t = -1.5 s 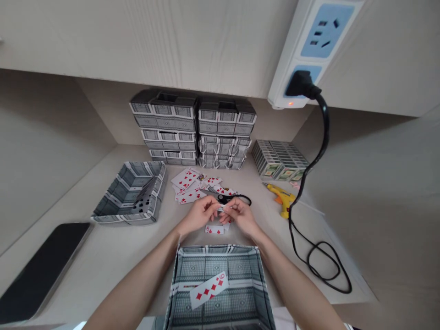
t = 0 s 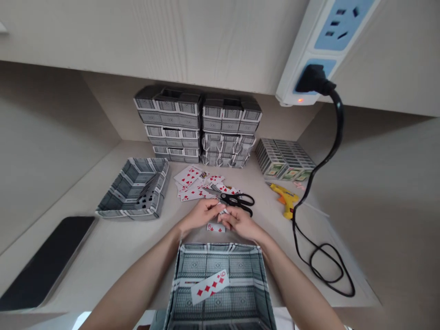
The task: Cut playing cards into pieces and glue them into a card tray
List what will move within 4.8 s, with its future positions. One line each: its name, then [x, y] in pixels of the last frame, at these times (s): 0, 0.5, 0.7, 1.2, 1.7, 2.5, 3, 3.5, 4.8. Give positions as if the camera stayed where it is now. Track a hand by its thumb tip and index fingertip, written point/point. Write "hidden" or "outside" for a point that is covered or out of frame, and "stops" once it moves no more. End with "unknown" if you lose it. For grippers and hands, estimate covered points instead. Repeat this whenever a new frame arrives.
black-handled scissors: [229, 198] [229, 198] [229, 198] [229, 198] [231, 200] [238, 196] [229, 210] [224, 212] [221, 213]
red hearts playing card piece: [224, 210] [223, 208] [221, 205] [224, 201] [212, 187] [202, 182] [203, 183] [205, 187] [205, 188]
left hand: [225, 207]/[218, 218] [224, 201]/[217, 211] [222, 201]/[218, 204] [221, 198]/[220, 205] [212, 189]/[210, 192] [202, 182]/[201, 186] [200, 181]/[199, 190] [205, 187]/[206, 193] [203, 185]/[205, 195]
right hand: [221, 214]/[221, 221] [227, 205]/[219, 214] [228, 204]/[220, 209] [232, 203]/[223, 208] [237, 206]/[236, 198] [243, 206]/[242, 190] [243, 215]/[225, 211] [238, 217]/[221, 215] [229, 222]/[218, 219]

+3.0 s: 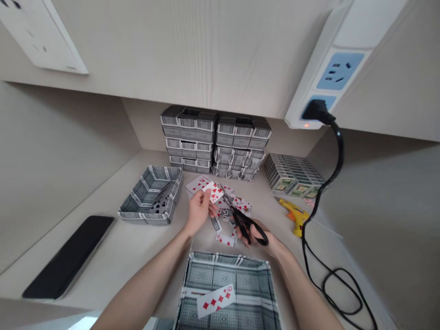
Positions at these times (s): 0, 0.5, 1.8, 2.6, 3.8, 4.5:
black-handled scissors: [240, 218] [236, 220] [232, 221] [234, 221] [233, 221] [242, 207]
red hearts playing card piece: [214, 192] [215, 196] [215, 197] [217, 198] [216, 199] [222, 204]
left hand: [212, 191]/[210, 199] [216, 196]/[216, 202] [214, 194]/[215, 205] [215, 194]/[216, 205] [215, 195]/[216, 207] [222, 200]/[221, 212]
right hand: [252, 226]/[234, 222] [247, 228]/[229, 225] [238, 231]/[227, 229] [237, 231]/[227, 228] [234, 230]/[228, 232] [241, 217]/[237, 220]

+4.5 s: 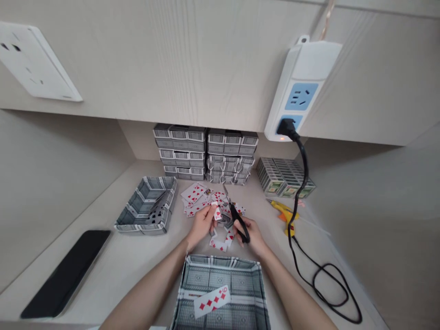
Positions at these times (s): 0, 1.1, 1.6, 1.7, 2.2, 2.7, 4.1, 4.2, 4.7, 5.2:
left hand: [216, 208]/[216, 220] [217, 216]/[218, 209] [213, 211]/[214, 202] [216, 212]/[216, 201] [222, 219]/[222, 204] [222, 217]/[222, 210] [223, 216]/[222, 214] [222, 215]/[221, 213] [219, 209]/[221, 210] [222, 212]/[222, 216]
right hand: [234, 223]/[231, 226] [242, 225]/[243, 209] [237, 222]/[240, 209] [232, 222]/[234, 205] [223, 221]/[219, 208] [223, 221]/[222, 212] [226, 217]/[226, 215] stops

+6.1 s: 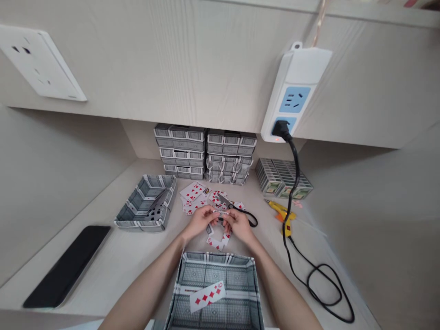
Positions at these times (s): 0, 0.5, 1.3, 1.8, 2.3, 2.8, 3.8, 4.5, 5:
left hand: [221, 213]/[218, 218] [220, 214]/[216, 217] [220, 215]/[218, 217] [221, 216]/[216, 221] [222, 217]/[216, 221] [222, 224]/[219, 228] [219, 215]/[215, 228] [222, 218]/[218, 229] [217, 207]/[215, 215]
right hand: [222, 214]/[224, 221] [221, 220]/[221, 213] [225, 216]/[220, 213] [221, 217]/[222, 215] [220, 219]/[222, 218] [220, 229]/[225, 234] [220, 222]/[220, 227] [219, 223]/[219, 230] [225, 213]/[221, 223]

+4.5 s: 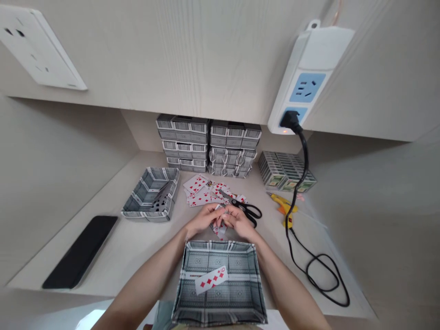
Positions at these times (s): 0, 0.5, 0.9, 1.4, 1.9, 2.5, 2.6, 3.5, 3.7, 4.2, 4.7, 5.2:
black-handled scissors: [237, 204] [237, 204] [237, 204] [237, 204] [237, 204] [237, 204] [237, 203] [233, 198] [233, 199] [230, 206] [224, 210] [225, 209]
red hearts playing card piece: [221, 210] [222, 204] [223, 206] [222, 203] [223, 204] [218, 197] [216, 196] [215, 193] [215, 194] [212, 191] [207, 188] [209, 190]
left hand: [225, 210]/[221, 220] [220, 199]/[218, 206] [222, 204]/[219, 205] [224, 208]/[222, 211] [221, 207]/[221, 208] [217, 199]/[215, 201] [216, 198]/[213, 200] [213, 195]/[211, 198] [214, 196]/[212, 198] [211, 194]/[209, 197] [206, 190]/[204, 195] [208, 191]/[207, 197]
right hand: [222, 214]/[222, 221] [228, 205]/[224, 214] [225, 209]/[221, 215] [225, 209]/[224, 212] [228, 207]/[226, 210] [248, 215]/[248, 207] [247, 213]/[249, 204] [235, 210]/[242, 188] [236, 210]/[244, 186] [235, 217]/[228, 206] [233, 221]/[224, 214] [238, 220]/[228, 219]

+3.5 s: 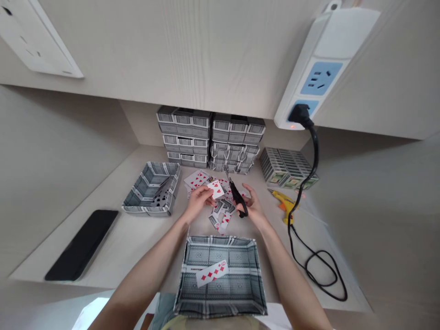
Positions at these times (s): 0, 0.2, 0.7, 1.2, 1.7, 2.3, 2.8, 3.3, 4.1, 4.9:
black-handled scissors: [236, 194] [235, 195] [233, 203] [228, 207] [229, 206] [228, 206] [227, 206] [225, 205] [224, 205] [225, 202]
red hearts playing card piece: [216, 189] [216, 189] [213, 187] [208, 184] [210, 186] [209, 185] [209, 185] [209, 185] [209, 185] [210, 189]
left hand: [214, 191]/[212, 194] [215, 192]/[213, 194] [212, 189]/[210, 193] [207, 186]/[205, 191] [209, 187]/[208, 192] [209, 187]/[208, 194] [208, 187]/[208, 193] [209, 186]/[207, 193] [208, 186]/[207, 193] [211, 188]/[210, 195]
right hand: [236, 206]/[243, 185] [238, 207]/[245, 183] [237, 213]/[229, 202] [235, 218]/[225, 210] [239, 216]/[229, 215] [238, 217]/[227, 214] [234, 215]/[224, 211] [231, 215]/[223, 211] [226, 217]/[220, 209] [225, 213]/[223, 205]

